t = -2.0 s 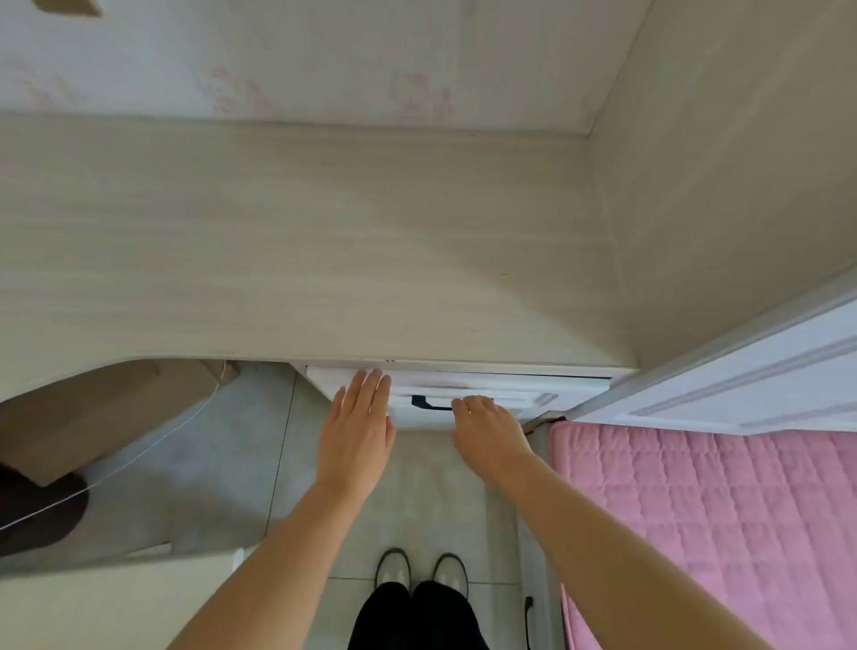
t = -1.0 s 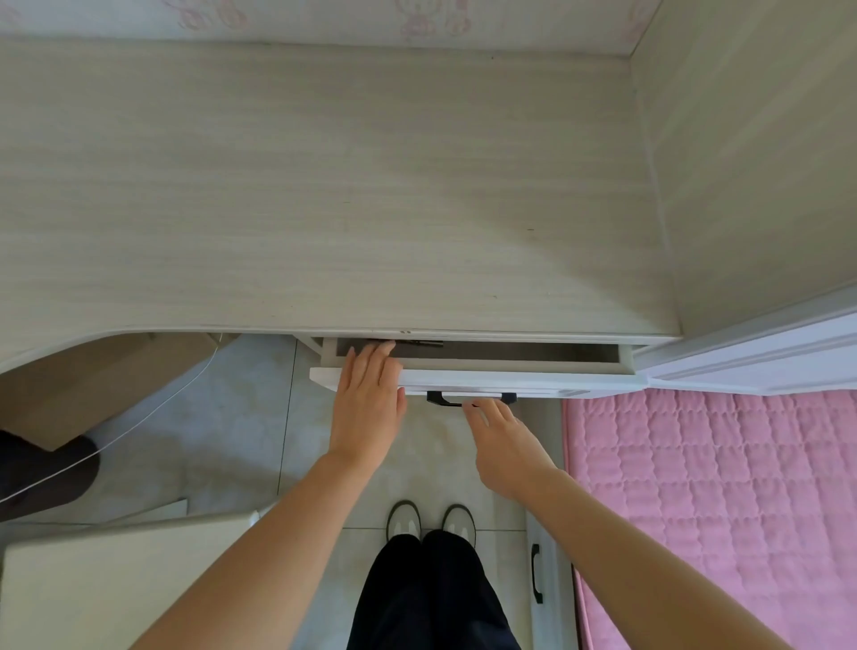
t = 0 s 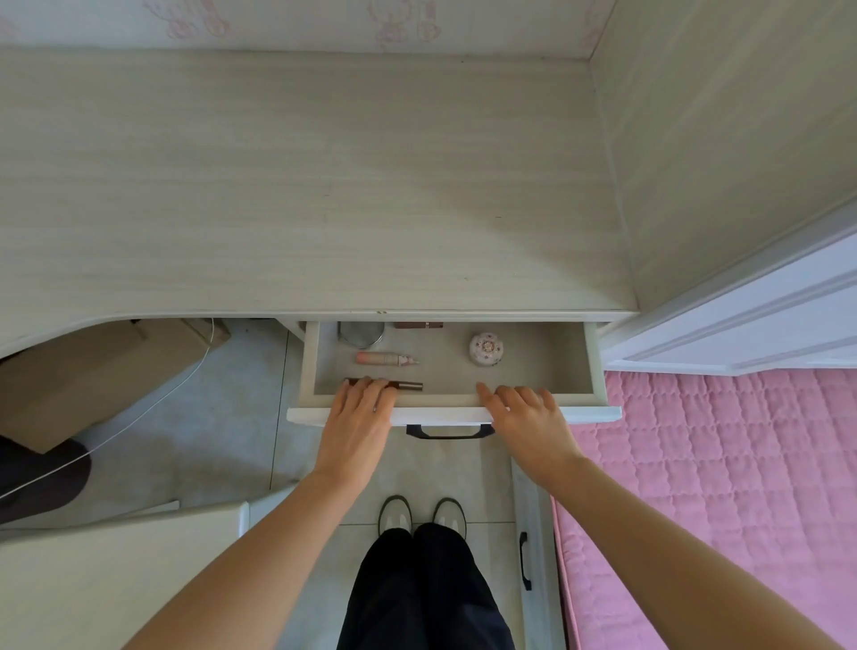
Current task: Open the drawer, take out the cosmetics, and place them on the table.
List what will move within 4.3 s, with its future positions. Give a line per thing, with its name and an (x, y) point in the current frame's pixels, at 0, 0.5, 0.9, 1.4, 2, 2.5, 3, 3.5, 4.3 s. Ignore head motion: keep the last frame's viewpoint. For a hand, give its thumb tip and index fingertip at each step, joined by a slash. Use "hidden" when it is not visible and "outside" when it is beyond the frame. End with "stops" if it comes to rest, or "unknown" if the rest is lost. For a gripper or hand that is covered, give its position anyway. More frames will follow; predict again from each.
white drawer with black handle: (453, 371) (451, 408) (448, 424) (451, 434) stops
round silver compact with ring: (360, 332) (360, 332) (360, 332) (360, 332) (365, 401) (372, 406) (374, 411) (354, 388) (288, 176)
blue and gold ornate compact: hidden (471, 386) (471, 386) (471, 386) (451, 361) (442, 362) (427, 381) (405, 360) (371, 166)
left hand: (372, 435)/(385, 402) (351, 522)/(399, 467) (364, 566)/(395, 512) (381, 481)/(371, 488) (373, 418)/(354, 378) (369, 435)/(368, 398) (380, 414)/(373, 384) (364, 389)/(355, 372) (290, 171)/(275, 156)
right hand: (525, 445)/(496, 395) (548, 543)/(487, 479) (528, 575)/(499, 521) (501, 480)/(496, 461) (443, 382)/(478, 351) (444, 391)/(462, 355) (445, 399)/(441, 369) (440, 375)/(430, 343) (399, 177)/(391, 147)

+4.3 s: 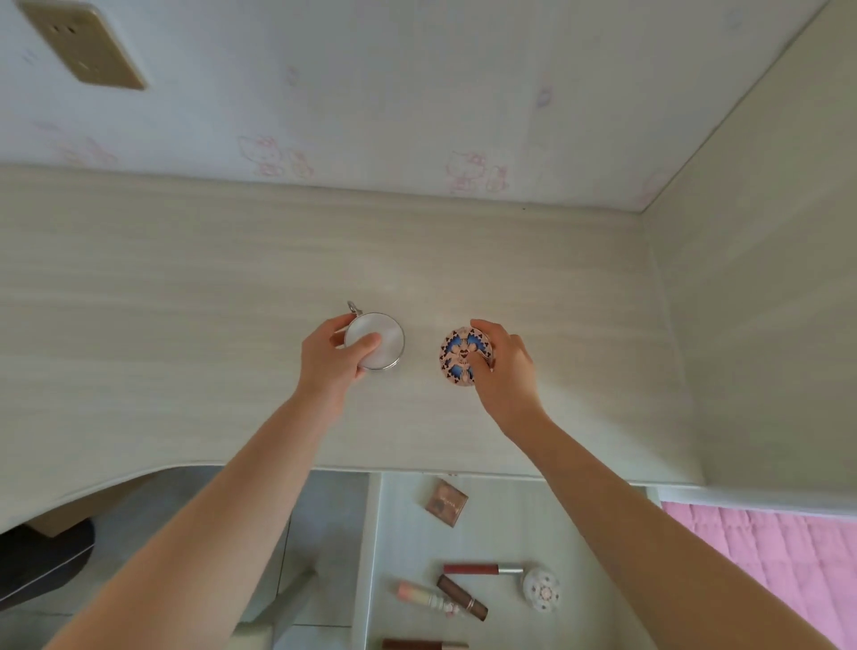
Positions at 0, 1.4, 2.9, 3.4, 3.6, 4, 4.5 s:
round silver compact with ring: (375, 340) (387, 320) (391, 311) stops
blue and gold ornate compact: (466, 355) (448, 327) (447, 314) stops
left hand: (377, 335)/(361, 315) (388, 322)/(379, 294) (424, 426)/(431, 404) (449, 551)/(453, 524) (451, 546)/(450, 513) (450, 511)/(437, 482) (464, 515)/(442, 497)
right hand: (482, 350)/(474, 318) (433, 343)/(453, 298) (472, 435)/(483, 391) (522, 569)/(526, 526) (536, 585)/(537, 543) (535, 579)/(552, 556) (531, 583)/(549, 564)

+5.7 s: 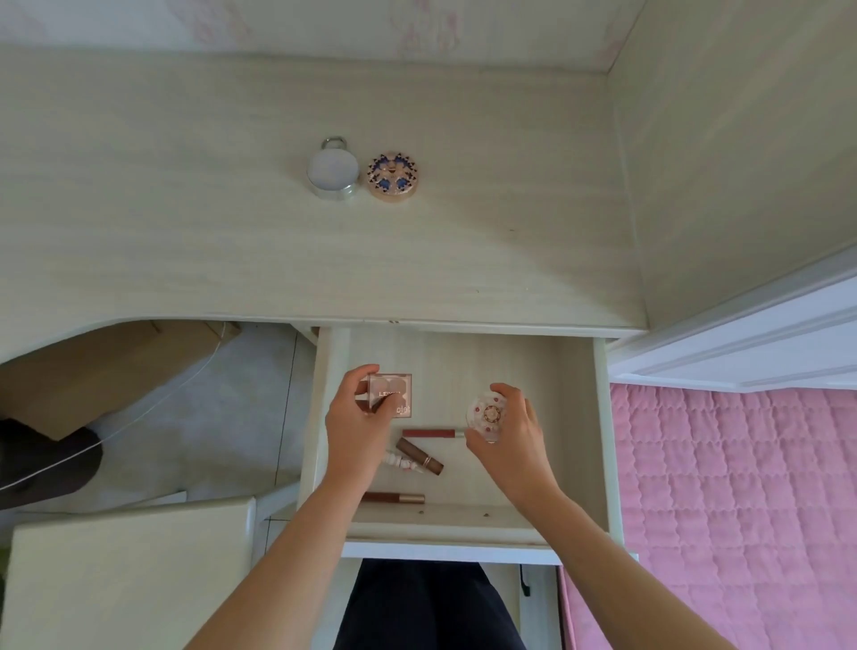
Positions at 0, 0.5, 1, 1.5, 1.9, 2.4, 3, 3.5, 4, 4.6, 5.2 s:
square brown eyeshadow palette: (390, 395) (344, 300) (339, 247) (339, 247) (336, 244) (336, 228) stops
white floral round jar: (490, 415) (436, 300) (402, 243) (390, 243) (388, 243) (386, 223) stops
red lip tint with silver cap: (434, 433) (434, 433) (434, 433) (434, 433) (434, 433) (434, 433) (434, 433) (434, 433) (434, 433) (432, 431) (445, 415)
left hand: (394, 395)/(380, 365) (348, 300)/(332, 267) (346, 244)/(331, 217) (344, 243)/(324, 219) (345, 252)/(334, 221) (349, 246)/(347, 222) (345, 256)/(341, 224) (363, 359)/(365, 331) (391, 458)/(400, 434) (382, 451)/(396, 442) (389, 469)/(392, 456)
right hand: (471, 429)/(491, 382) (419, 319)/(443, 273) (389, 266)/(408, 218) (375, 261)/(400, 214) (380, 269)/(400, 213) (383, 245)/(394, 199) (384, 244)/(402, 192) (425, 360)/(430, 312) (451, 440)/(448, 405) (467, 465)/(449, 437) (457, 438)/(450, 419)

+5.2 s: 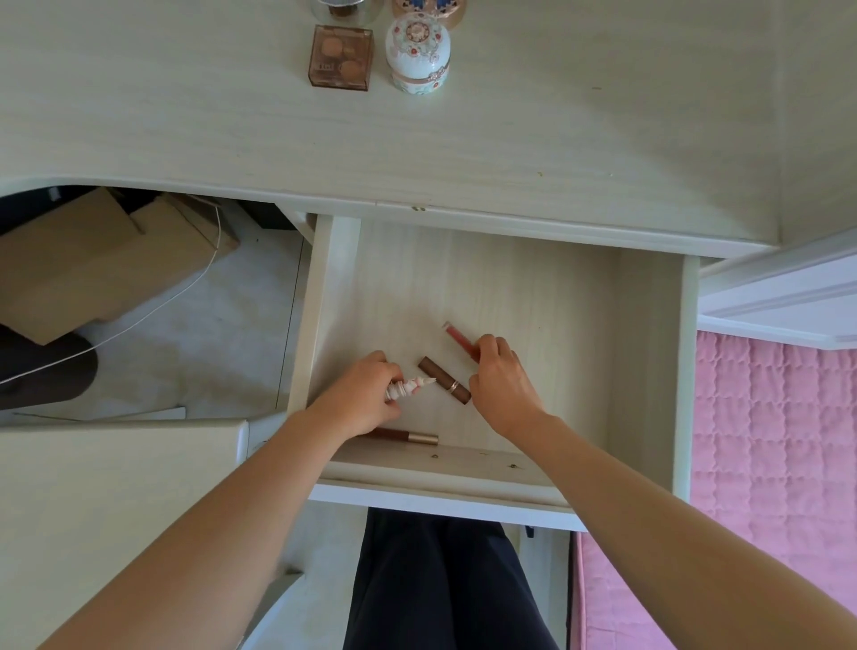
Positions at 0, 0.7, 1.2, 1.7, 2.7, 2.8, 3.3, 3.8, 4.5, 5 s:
pink and cream lip gloss: (399, 390) (396, 417) (400, 412) (401, 369) (505, 91) (509, 79) (506, 48) (505, 44) (498, 57) (498, 57)
red lip tint with silver cap: (470, 347) (440, 378) (464, 367) (501, 366) (590, 98) (589, 81) (568, 43) (559, 58) stops
short brown lipstick: (445, 379) (439, 391) (461, 383) (492, 387) (570, 105) (571, 89) (551, 44) (539, 51) stops
slim brown lettered tube with gold cap: (398, 434) (401, 437) (406, 430) (416, 387) (524, 101) (524, 87) (521, 67) (522, 57) stops
left hand: (399, 404)/(403, 390) (399, 436)/(392, 426) (405, 433)/(393, 429) (424, 383)/(423, 387) (528, 95)/(528, 85) (527, 80)/(526, 76) (515, 57)/(509, 57) (500, 57)/(503, 50) (504, 91)/(507, 59) (449, 320)/(464, 283)
right hand: (484, 374)/(477, 352) (443, 395)/(450, 375) (464, 394)/(473, 378) (501, 388)/(494, 373) (576, 114)/(572, 107) (572, 94)/(571, 88) (560, 45)/(565, 55) (571, 46)/(571, 58) (596, 83)/(590, 55) (576, 307)/(567, 266)

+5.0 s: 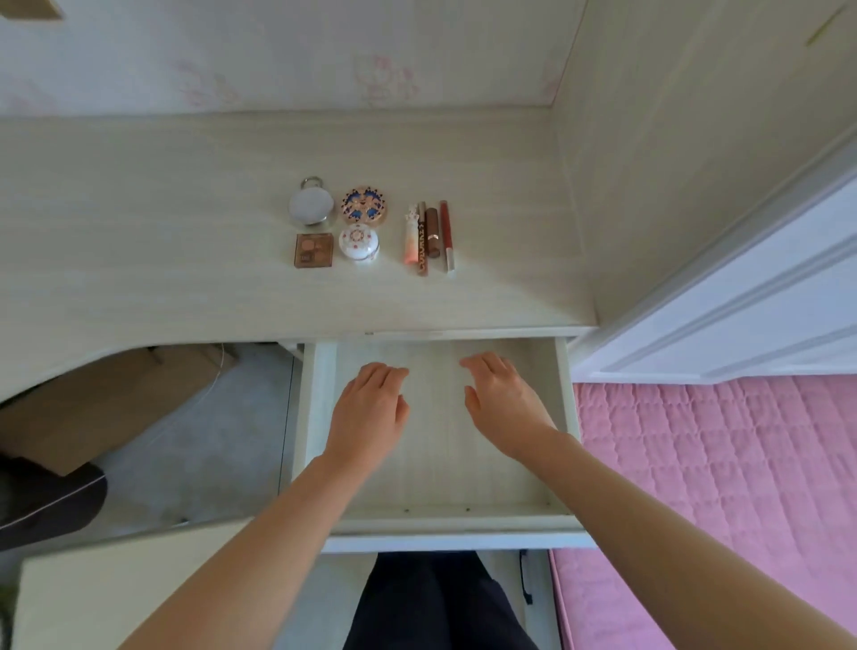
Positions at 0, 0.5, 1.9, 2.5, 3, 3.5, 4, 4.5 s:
white drawer with black handle: (438, 442) (438, 442) (435, 400) (435, 383) (433, 381) (433, 376) (430, 360) (431, 348)
left hand: (395, 404)/(402, 378) (415, 536)/(405, 503) (403, 460)/(402, 428) (404, 415)/(406, 386) (371, 415)/(375, 415) (357, 403)/(359, 406) (358, 372)/(361, 373) (361, 356)/(364, 354)
right hand: (471, 384)/(464, 359) (456, 535)/(458, 496) (479, 458)/(460, 430) (471, 415)/(455, 387) (496, 412)/(498, 424) (522, 401)/(523, 399) (514, 369)/(518, 367) (520, 362)/(514, 353)

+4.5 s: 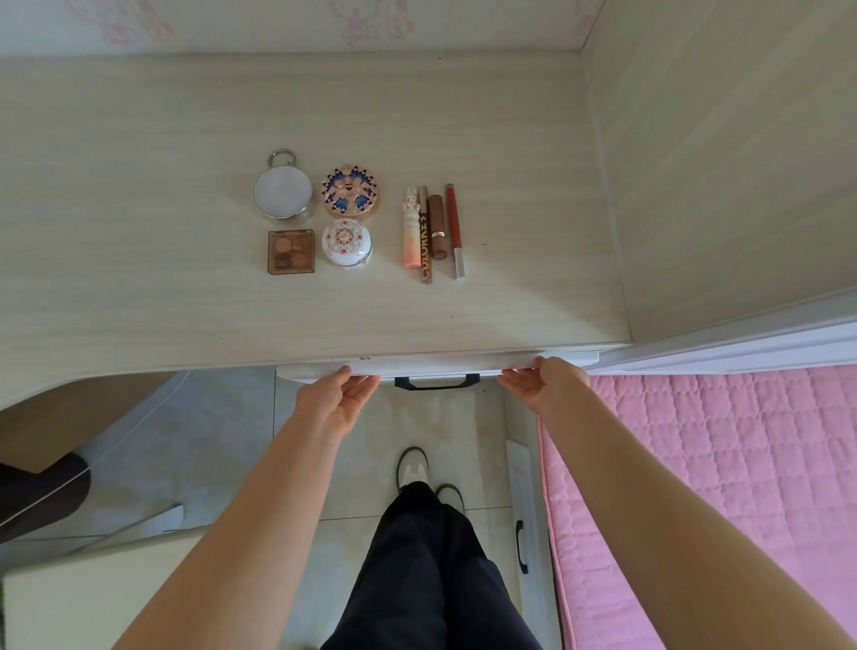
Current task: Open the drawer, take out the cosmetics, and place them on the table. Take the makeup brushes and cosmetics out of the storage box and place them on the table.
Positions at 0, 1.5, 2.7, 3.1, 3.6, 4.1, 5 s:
left hand: (355, 373)/(359, 370) (447, 392)/(456, 375) outside outside outside outside outside
right hand: (537, 378)/(529, 363) (557, 440)/(574, 412) outside outside outside outside outside

